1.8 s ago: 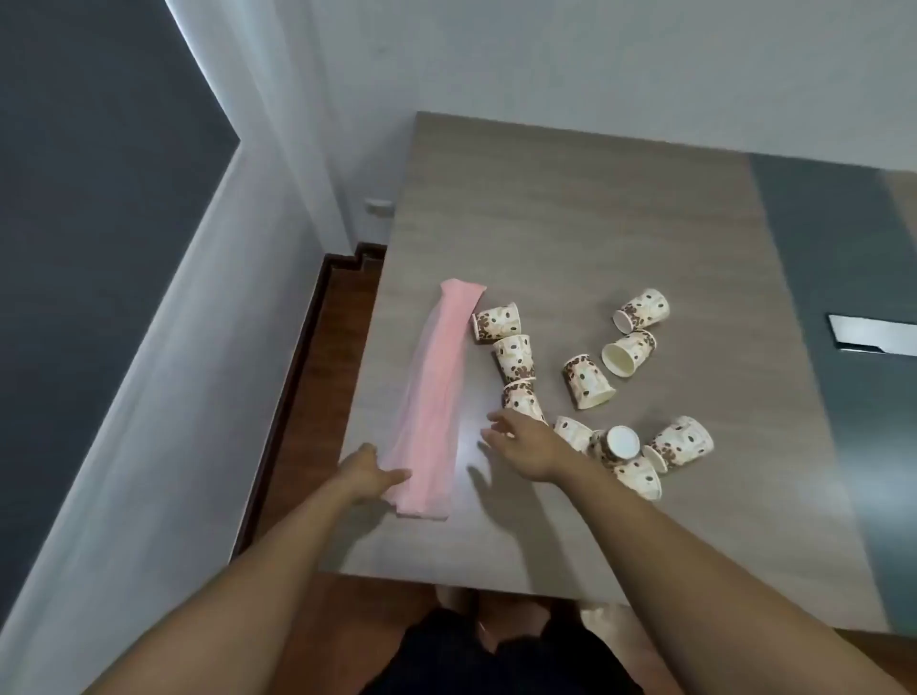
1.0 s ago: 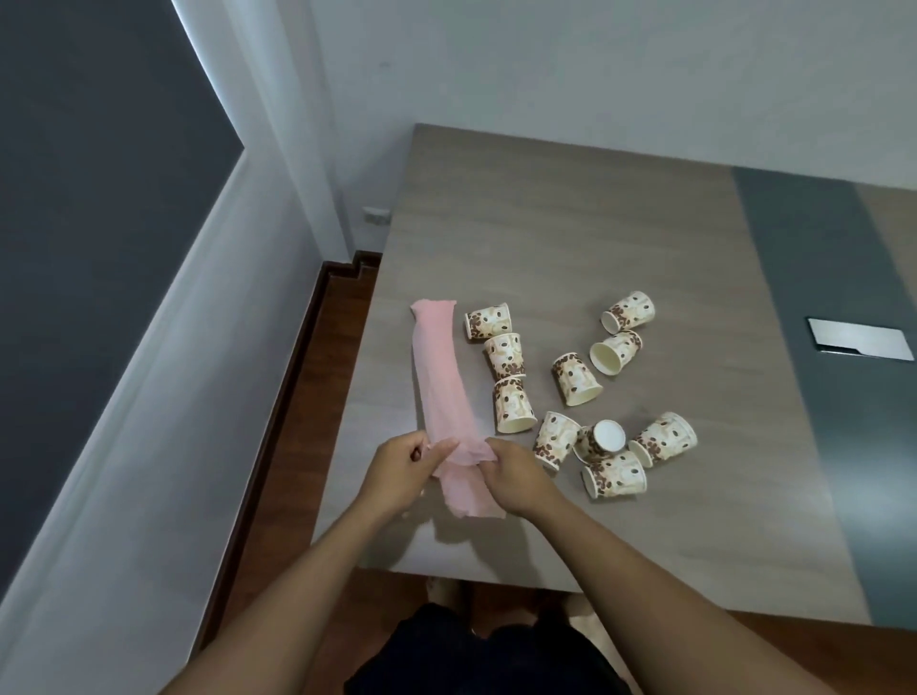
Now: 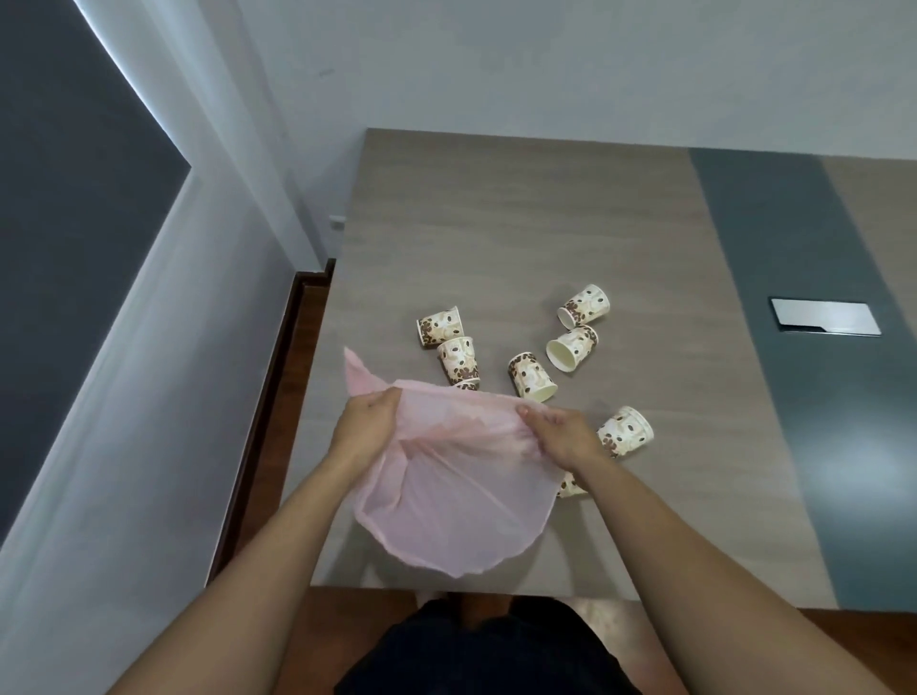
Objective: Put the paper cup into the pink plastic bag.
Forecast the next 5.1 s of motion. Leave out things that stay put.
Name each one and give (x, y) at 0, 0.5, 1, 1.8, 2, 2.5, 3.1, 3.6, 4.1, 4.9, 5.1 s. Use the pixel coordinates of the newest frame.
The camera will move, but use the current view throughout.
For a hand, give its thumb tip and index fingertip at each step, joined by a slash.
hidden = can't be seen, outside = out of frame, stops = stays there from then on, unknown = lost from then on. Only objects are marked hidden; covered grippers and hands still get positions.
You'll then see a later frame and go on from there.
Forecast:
pink plastic bag: (453, 473) (467, 424) (459, 445) (442, 466) (438, 468) (438, 480) (424, 487) (423, 490) (436, 484) (524, 482) (553, 475)
patterned paper cup: (556, 437) (558, 433) (560, 429) (415, 454) (414, 467) (421, 475) (409, 480) hidden hidden hidden hidden
patterned paper cup: (572, 484) (572, 484) (572, 484) (572, 484) (572, 484) (577, 497) (517, 471) hidden hidden hidden hidden
patterned paper cup: (530, 434) (530, 434) (530, 434) (530, 434) (530, 434) (530, 434) (530, 434) (530, 434) (530, 434) (495, 456) (470, 480)
left hand: (396, 389)/(405, 416) (398, 378)/(409, 381) (388, 394)/(404, 410) (402, 404)/(424, 405) (399, 410)/(420, 412) (417, 428)/(434, 425) (403, 429)/(425, 442) (421, 429)/(446, 433) (411, 434)/(430, 433) (494, 439)/(509, 432) (523, 439)/(538, 446)
right hand: (519, 406)/(528, 439) (567, 366)/(559, 399) (547, 436)/(565, 418) (415, 456)/(428, 441) (471, 446)/(469, 444) (587, 492)/(611, 494) (548, 455)/(542, 463) (437, 490)/(430, 496) (547, 430)/(556, 411) (549, 445)/(547, 448) (515, 486)/(517, 495)

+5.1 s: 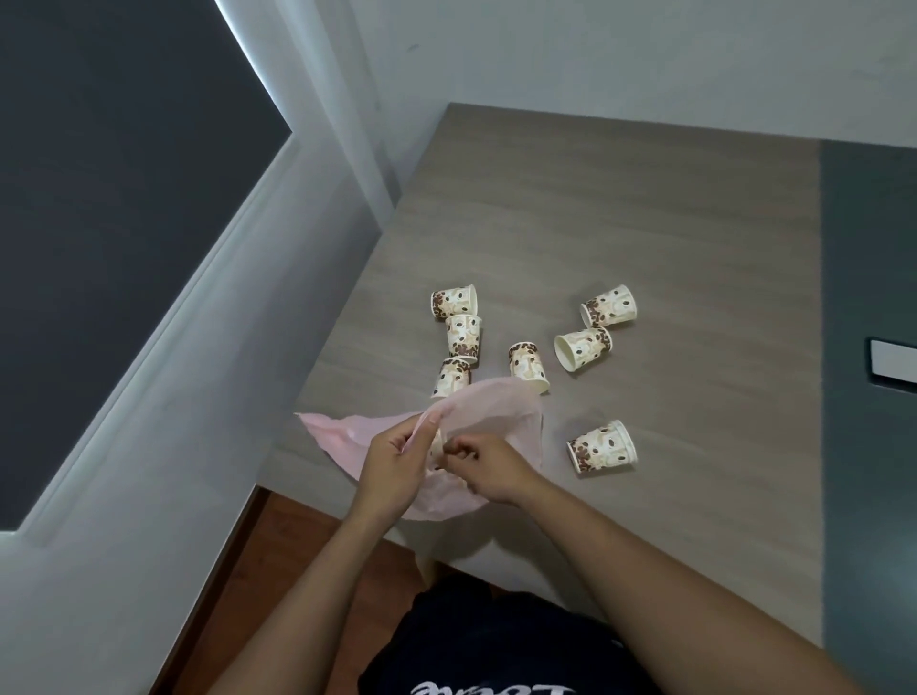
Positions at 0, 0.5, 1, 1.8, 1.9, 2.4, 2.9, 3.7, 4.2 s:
pink plastic bag: (444, 450) (481, 463) (495, 464) (464, 447) (452, 441) (411, 448) (367, 444) (372, 422) (388, 415)
patterned paper cup: (602, 449) (602, 449) (598, 452) (441, 439) (437, 432) (430, 454) (403, 455) hidden hidden
patterned paper cup: (451, 378) (451, 378) (451, 378) (451, 378) (451, 378) (451, 378) (445, 375) (422, 428) (420, 395)
left hand: (437, 412)/(454, 423) (470, 427)/(488, 426) (485, 433)/(501, 439) (423, 401)/(442, 424) (411, 398)/(439, 418) (389, 421)/(381, 465) (351, 401)/(357, 440) (356, 346)/(386, 361) (385, 347)/(410, 362)
right hand: (443, 459)/(443, 467) (553, 430)/(550, 426) (622, 453)/(626, 449) (438, 462)/(436, 470) (427, 469)/(419, 472) (449, 354)/(436, 360) (443, 391)/(438, 384) (422, 413)/(431, 419) (409, 376)/(404, 370)

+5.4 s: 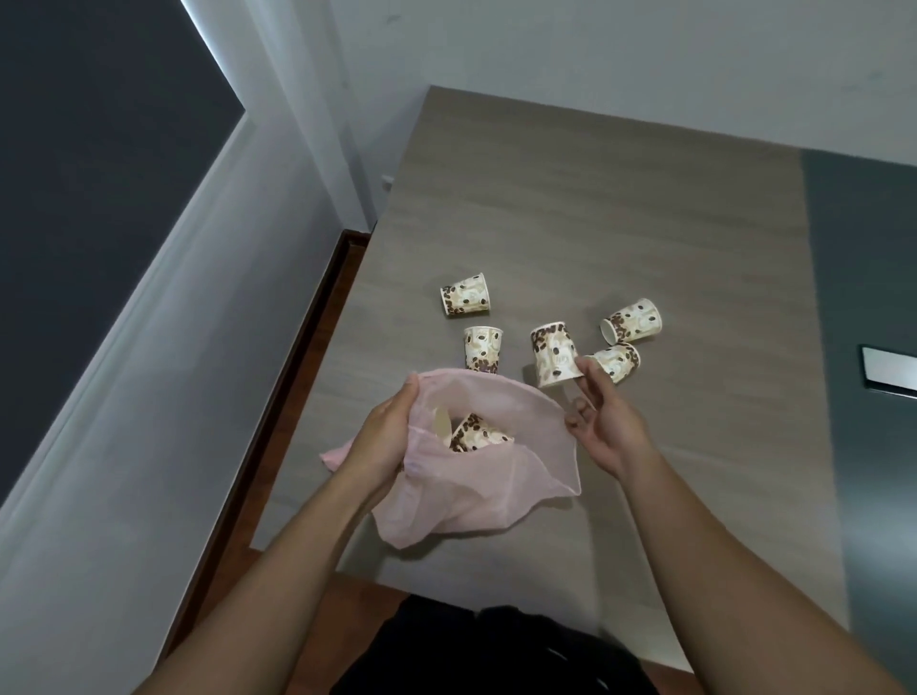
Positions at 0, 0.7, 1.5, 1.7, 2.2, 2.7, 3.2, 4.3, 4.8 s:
pink plastic bag: (466, 461) (461, 462) (505, 439) (502, 442) (491, 444) (477, 449) (521, 413) (508, 412) (455, 433)
patterned paper cup: (556, 354) (490, 431) (512, 431) (512, 427) (497, 428) hidden hidden hidden hidden
patterned paper cup: (618, 363) (618, 363) (618, 363) (613, 360) (579, 369) (493, 430) (523, 402) hidden hidden
patterned paper cup: (632, 321) (632, 321) (632, 321) (632, 321) (632, 321) (632, 321) (632, 321) (556, 374) (464, 415)
left hand: (414, 373)/(446, 393) (468, 360)/(498, 385) (489, 361)/(502, 361) (459, 376)/(475, 375) (446, 355)/(464, 366) (477, 351)/(502, 358) (513, 316)/(533, 327) (469, 319)/(490, 325) (444, 330)/(473, 333)
right hand: (584, 364)/(572, 365) (461, 449)/(461, 476) (587, 393)/(586, 368) (591, 390)/(599, 358) (603, 363)/(581, 366) (458, 448)/(459, 472) (646, 324)/(624, 330) (596, 328)/(579, 352) (447, 464)/(429, 478)

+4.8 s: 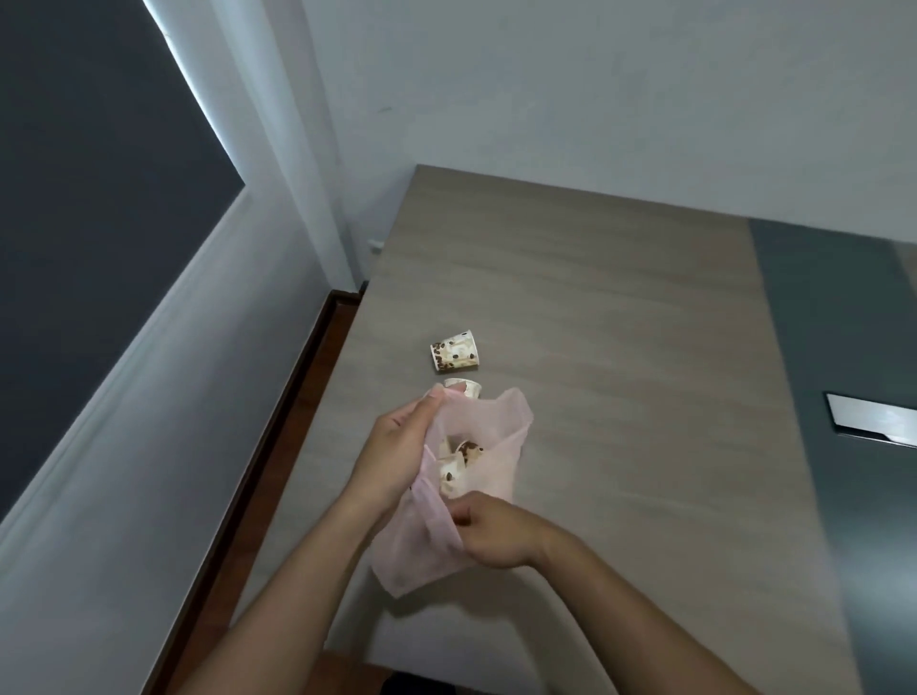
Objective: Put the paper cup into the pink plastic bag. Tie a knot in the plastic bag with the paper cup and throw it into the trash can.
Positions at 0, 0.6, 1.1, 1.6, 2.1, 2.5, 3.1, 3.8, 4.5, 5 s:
pink plastic bag: (451, 490) (414, 495) (418, 483) (429, 492) (423, 490) (425, 483) (429, 451) (417, 442) (429, 458) (438, 418)
patterned paper cup: (457, 471) (416, 479) (425, 473) (429, 478) hidden hidden hidden hidden hidden hidden
patterned paper cup: (461, 390) (461, 390) (457, 393) (468, 378) (439, 448) (429, 443) (468, 455) (460, 451) hidden hidden
patterned paper cup: (454, 353) (454, 353) (454, 353) (454, 353) (454, 353) (454, 353) (454, 353) (448, 336) (468, 421) hidden
left hand: (439, 387)/(465, 390) (375, 400)/(402, 422) (357, 421)/(377, 415) (353, 436)/(383, 420) (402, 421)/(430, 396) (407, 401)/(434, 380) (399, 376)/(414, 347) (374, 392)/(381, 358) (410, 405)/(450, 372) (287, 319)/(345, 311)
right hand: (442, 524)/(424, 540) (478, 366)/(467, 376) (446, 404)/(445, 411) (496, 347)/(487, 372) (413, 468)/(429, 501) (417, 465)/(412, 482) (491, 327)/(484, 335) (469, 314)/(460, 332) (411, 449)/(403, 472) (559, 404)/(572, 407)

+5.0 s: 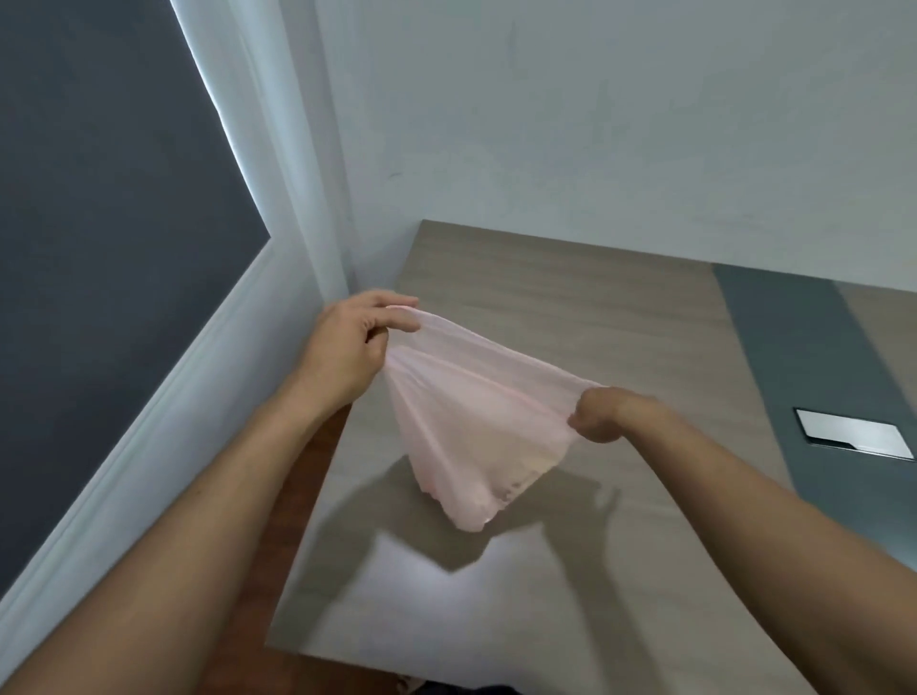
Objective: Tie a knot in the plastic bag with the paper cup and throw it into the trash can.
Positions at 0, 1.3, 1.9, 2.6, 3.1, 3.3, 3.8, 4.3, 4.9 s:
pink plastic bag: (477, 418) (472, 395) (518, 413) (529, 404) (519, 402) (537, 425) (526, 417) (511, 464) (501, 463)
left hand: (364, 330)/(409, 324) (381, 360)/(384, 363) (434, 334)/(447, 326) (414, 381)/(399, 382) (402, 329)/(400, 302) (403, 321)/(410, 360) (447, 289)/(448, 334) (550, 404)/(520, 418) (535, 396)/(536, 414)
right hand: (574, 408)/(584, 414) (568, 307)/(565, 343) (656, 389)/(671, 412) (682, 386)/(687, 406) (695, 381)/(683, 406) (691, 384)/(672, 375) (647, 360)/(662, 362) (572, 317)/(573, 320) (532, 343)/(492, 369)

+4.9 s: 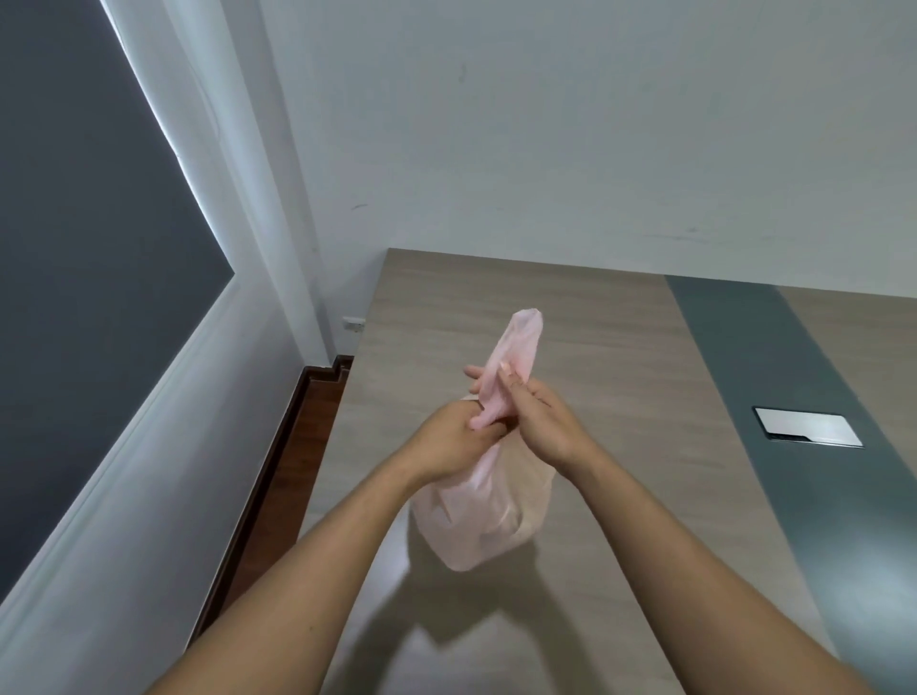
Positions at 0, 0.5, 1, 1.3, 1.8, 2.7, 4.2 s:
pink plastic bag: (483, 487) (464, 472) (455, 473) (448, 473) (456, 477) (443, 517) (436, 515)
left hand: (511, 417)/(513, 435) (369, 342)/(419, 351) (428, 397)/(441, 385) (410, 365)/(448, 376) (376, 357)/(404, 392) (435, 406)/(457, 415) (421, 394)/(422, 425)
right hand: (504, 366)/(467, 393) (457, 411)/(456, 414) (448, 401)/(447, 400) (444, 400)/(456, 445) (503, 365)/(489, 385) (445, 433)/(427, 440) (426, 458)/(440, 444)

